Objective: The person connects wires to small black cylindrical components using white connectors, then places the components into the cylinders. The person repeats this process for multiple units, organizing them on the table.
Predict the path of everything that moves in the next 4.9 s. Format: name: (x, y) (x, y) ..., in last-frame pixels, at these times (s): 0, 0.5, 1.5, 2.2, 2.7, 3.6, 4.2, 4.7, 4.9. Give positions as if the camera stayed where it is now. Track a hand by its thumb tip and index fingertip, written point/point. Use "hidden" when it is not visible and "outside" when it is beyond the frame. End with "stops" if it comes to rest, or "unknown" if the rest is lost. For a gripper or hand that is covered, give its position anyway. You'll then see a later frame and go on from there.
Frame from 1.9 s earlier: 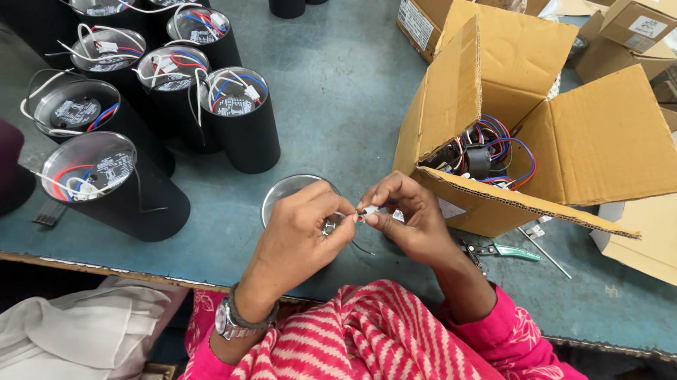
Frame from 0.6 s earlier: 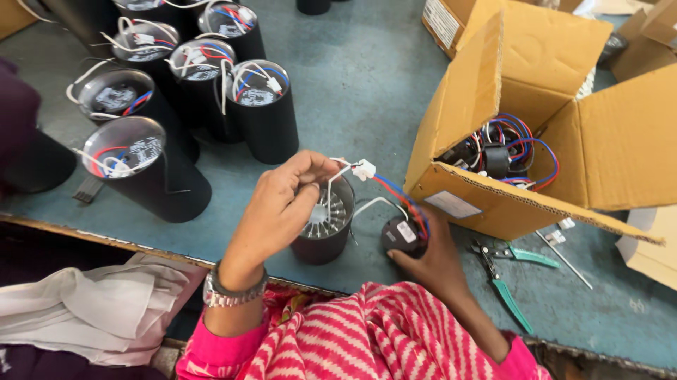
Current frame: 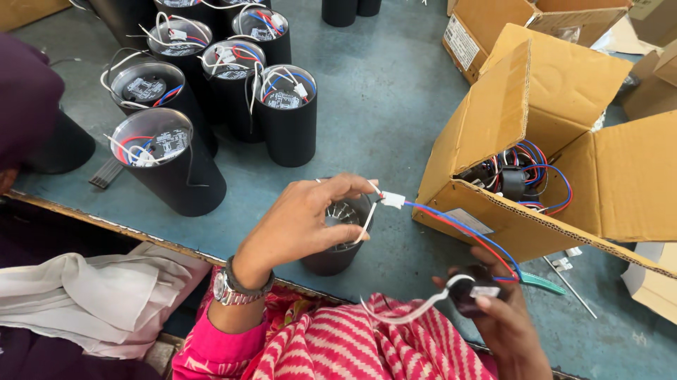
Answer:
black cylindrical housing: (333, 234) (333, 234) (333, 234) (333, 234) (344, 218) (342, 221) stops
round black driver with red and blue wires: (474, 291) (489, 289) (626, 86) (527, 157) (392, 173) (378, 246) (417, 264) (361, 196) (346, 203)
left hand: (364, 235)/(369, 190) (353, 218)/(352, 196) (354, 255)/(342, 212) (358, 192)/(347, 176) (357, 206)/(359, 179) (361, 225)/(358, 185) (358, 222)/(353, 187) (359, 216)/(345, 179) (331, 200)/(319, 180)
right hand: (484, 299)/(475, 253) (517, 321)/(510, 252) (553, 157)/outside (493, 208)/(560, 138) (403, 210)/(387, 187) (368, 268)/(372, 232) (418, 278)/(421, 233) (370, 185)/(363, 162) (346, 189)/(345, 166)

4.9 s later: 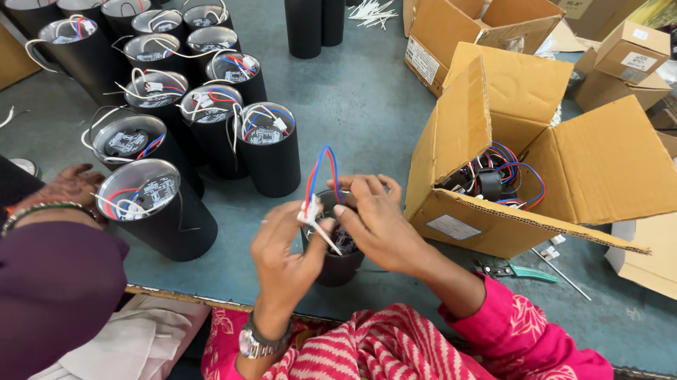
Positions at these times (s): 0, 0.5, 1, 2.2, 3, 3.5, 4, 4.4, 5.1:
left hand: (326, 223)/(312, 206) (314, 242)/(291, 198) (306, 229)/(299, 193) (316, 229)/(310, 202) (356, 262)/(334, 233) (362, 281)/(346, 243) (350, 277)/(320, 242) (348, 264)/(320, 239) (339, 265)/(304, 234)
right hand: (339, 210)/(334, 189) (324, 216)/(337, 213) (345, 218)/(342, 215) (354, 240)/(337, 201) (313, 215)/(296, 177) (325, 219)/(305, 196) (328, 212)/(310, 194) (347, 233)/(313, 203) (337, 249)/(322, 238)

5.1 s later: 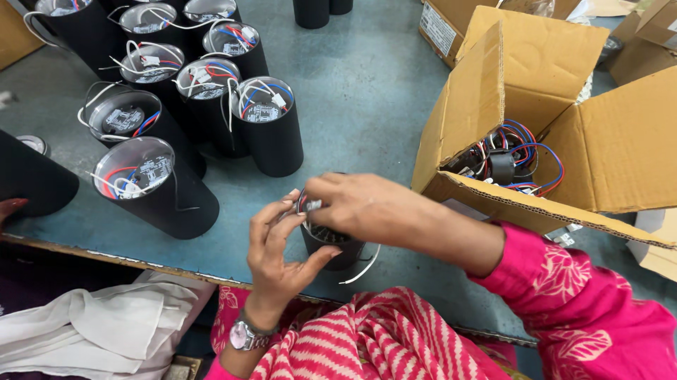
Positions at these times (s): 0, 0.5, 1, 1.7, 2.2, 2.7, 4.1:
black cylindrical housing: (333, 228) (333, 228) (333, 228) (333, 228) (333, 228) (332, 232) (224, 159)
round black driver with red and blue wires: (333, 218) (333, 219) (335, 217) hidden hidden hidden (221, 139)
left hand: (336, 247)/(299, 215) (344, 252)/(307, 219) (356, 260)/(331, 224) (345, 255)/(324, 232) (337, 261)/(302, 212) (358, 265)/(308, 206) (282, 210)/(242, 186)
right hand: (334, 231)/(319, 219) (338, 227)/(315, 225) (334, 219)/(316, 212) (333, 234)/(312, 224) (336, 237)/(325, 226) (334, 233)/(330, 228) (420, 262)/(413, 246)

